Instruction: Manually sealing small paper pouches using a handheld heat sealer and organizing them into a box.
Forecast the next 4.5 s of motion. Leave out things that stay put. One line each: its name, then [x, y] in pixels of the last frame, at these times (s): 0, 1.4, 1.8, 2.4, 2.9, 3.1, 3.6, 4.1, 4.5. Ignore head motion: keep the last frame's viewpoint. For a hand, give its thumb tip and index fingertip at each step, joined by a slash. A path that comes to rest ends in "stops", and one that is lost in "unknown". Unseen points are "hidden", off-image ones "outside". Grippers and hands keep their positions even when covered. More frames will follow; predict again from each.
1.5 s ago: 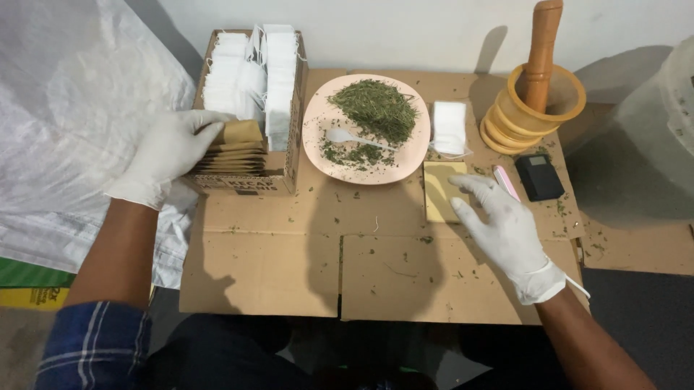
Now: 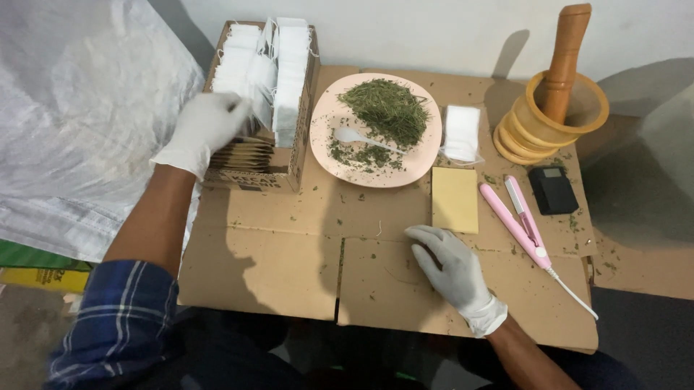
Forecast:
white tea bag with string: hidden [255, 97] [392, 190] [441, 212] [443, 229] [445, 231] [482, 231] [436, 234] [430, 242]
left hand: [251, 104]/[247, 113] [244, 72]/[234, 71] [399, 169]/[387, 161] [447, 212]/[424, 197] [446, 219]/[446, 207] [445, 221]/[448, 213] [362, 184]/[360, 191] [418, 260]/[422, 217] [421, 263]/[417, 195]
right hand: [416, 245]/[407, 232] [417, 247]/[410, 232] [402, 247]/[434, 197] [428, 212]/[421, 197] [449, 220]/[453, 196] [454, 218]/[445, 216] [493, 206]/[491, 209] [445, 218]/[439, 217] [445, 219]/[440, 215]

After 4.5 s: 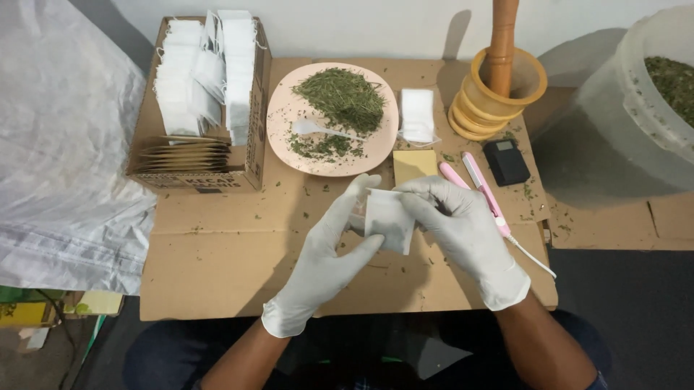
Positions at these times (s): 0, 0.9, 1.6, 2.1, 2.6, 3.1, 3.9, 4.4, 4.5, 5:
white tea bag with string: [389, 221] [382, 223] [374, 216] [346, 180] [347, 179] [363, 193] [364, 210] [348, 221] [345, 222] [342, 224]
pink handheld heat sealer: [480, 188] [480, 188] [480, 188] [479, 191] [468, 188] [451, 204] [394, 213] [389, 217] stops
left hand: [383, 243]/[372, 176] [350, 212]/[353, 213] [326, 202]/[339, 219] [299, 163]/[316, 177] [303, 160]/[317, 169] [325, 181]/[346, 195] [337, 188]/[354, 206] [339, 190]/[352, 210] [339, 192]/[352, 211] [336, 190]/[350, 207]
right hand: [402, 197]/[397, 193] [383, 209]/[377, 209] [388, 208]/[377, 208] [474, 213]/[496, 186] [467, 207]/[492, 178] [458, 226]/[446, 189] [408, 235]/[397, 196] [401, 232]/[388, 199] stops

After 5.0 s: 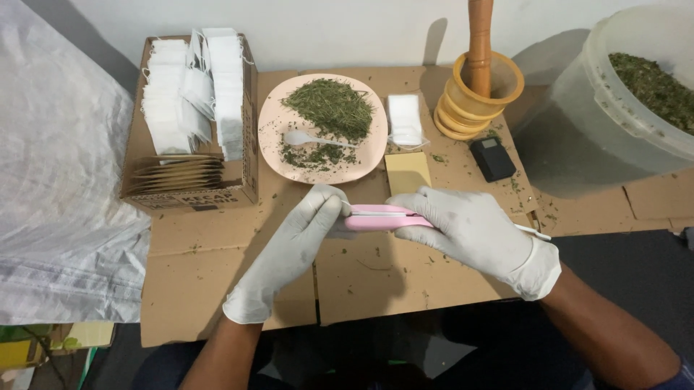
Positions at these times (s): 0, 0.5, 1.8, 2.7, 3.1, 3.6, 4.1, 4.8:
white tea bag with string: [345, 230] [343, 227] [331, 223] hidden hidden hidden hidden hidden
pink handheld heat sealer: [390, 218] [385, 214] [378, 217] [376, 213] [375, 214] [374, 214] [371, 212] [369, 210]
left hand: [337, 197]/[351, 212] [329, 190]/[346, 202] [327, 193]/[338, 204] [360, 235]/[356, 200] [356, 232]/[356, 204] [355, 229]/[354, 203] [354, 226]/[353, 198] [351, 224]/[353, 197]
right hand: [401, 229]/[384, 202] [397, 224]/[382, 199] [390, 224]/[371, 199] [389, 222]/[373, 198] [387, 224]/[374, 200] [389, 229]/[378, 198] [384, 225]/[372, 195] [382, 221]/[373, 195]

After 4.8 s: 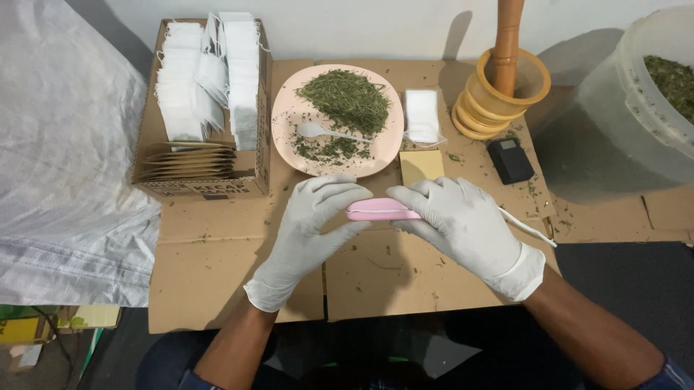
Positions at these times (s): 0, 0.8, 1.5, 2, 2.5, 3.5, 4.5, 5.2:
white tea bag with string: hidden hidden [382, 215] [376, 215] [374, 214] [354, 188] [342, 182] [343, 184]
pink handheld heat sealer: [390, 210] [389, 209] [397, 203] [388, 200] [393, 197] [477, 182] [492, 198] [492, 198]
left hand: [370, 222]/[374, 195] [370, 221]/[372, 193] [376, 217]/[375, 198] [374, 207]/[372, 203] [374, 204]/[372, 205] [344, 190]/[344, 188] [334, 182]/[338, 181] [332, 187]/[339, 185]
right hand: [400, 220]/[392, 193] [399, 220]/[391, 191] [400, 218]/[391, 193] [382, 215]/[375, 197] [390, 213]/[381, 187] [461, 197]/[485, 168] [428, 205]/[425, 198] [466, 181]/[460, 180]

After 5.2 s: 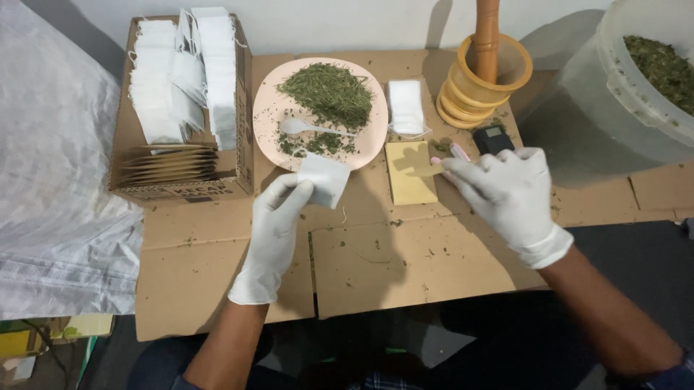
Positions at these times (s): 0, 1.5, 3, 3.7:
white tea bag with string: [324, 180] [345, 205] [349, 213] [350, 214]
small tan paper tag: [429, 170] [349, 192] hidden hidden
left hand: [313, 183]/[321, 181] [339, 199]/[339, 195] [343, 206]/[342, 205] [344, 209]/[347, 206]
right hand: [450, 171]/[443, 170] [365, 200]/[362, 194] [360, 209]/[345, 190] [363, 213]/[356, 201]

